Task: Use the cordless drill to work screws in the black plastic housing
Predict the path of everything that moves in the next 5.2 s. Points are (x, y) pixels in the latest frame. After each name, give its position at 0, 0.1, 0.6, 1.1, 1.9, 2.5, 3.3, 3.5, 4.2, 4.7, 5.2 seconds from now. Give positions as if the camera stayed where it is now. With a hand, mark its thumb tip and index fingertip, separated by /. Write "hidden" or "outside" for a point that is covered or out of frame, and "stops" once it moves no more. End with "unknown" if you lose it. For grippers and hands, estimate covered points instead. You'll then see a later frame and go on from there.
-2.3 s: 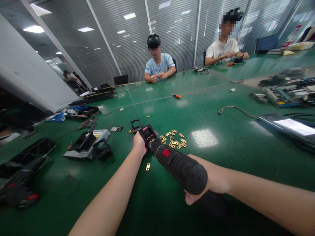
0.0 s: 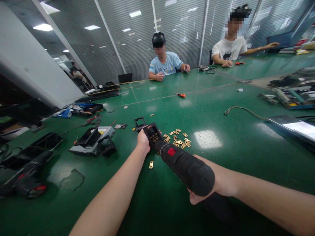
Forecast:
right hand: (195, 219)/(192, 196) (194, 217)/(192, 195) (194, 217)/(192, 196) (194, 217)/(193, 199) (195, 216)/(192, 195) (190, 210)/(184, 184) (181, 191)/(171, 165) (183, 190)/(170, 163) (184, 191)/(174, 172) (183, 189)/(175, 170) (182, 185)/(175, 170)

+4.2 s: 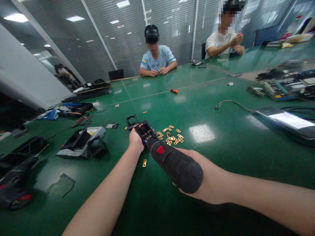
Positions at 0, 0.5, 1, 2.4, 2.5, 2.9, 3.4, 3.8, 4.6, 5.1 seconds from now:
right hand: (176, 188)/(165, 170) (175, 186)/(167, 168) (174, 183)/(167, 168) (174, 184)/(166, 169) (174, 184)/(166, 169) (174, 185)/(165, 168) (173, 187)/(163, 168) (174, 188)/(164, 168) (175, 185)/(170, 174) (176, 194)/(178, 181)

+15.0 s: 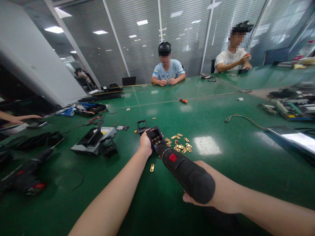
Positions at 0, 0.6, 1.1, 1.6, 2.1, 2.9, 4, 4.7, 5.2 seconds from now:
left hand: (153, 130)/(156, 130) (153, 130)/(156, 130) (153, 130)/(156, 129) (152, 130)/(157, 129) (152, 128)/(151, 127) (148, 125)/(154, 127) (153, 129)/(154, 128) stops

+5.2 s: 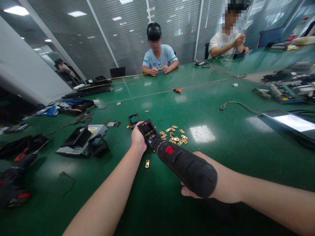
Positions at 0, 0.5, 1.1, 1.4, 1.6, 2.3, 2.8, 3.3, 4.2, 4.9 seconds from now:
black cordless drill with red switch: (185, 167) (190, 158) (186, 161) (184, 163) (183, 166) stops
right hand: (183, 200)/(186, 185) (182, 193)/(180, 177) (180, 194)/(187, 185) (179, 198)/(185, 185) (180, 201)/(186, 189) (181, 199)/(183, 185) stops

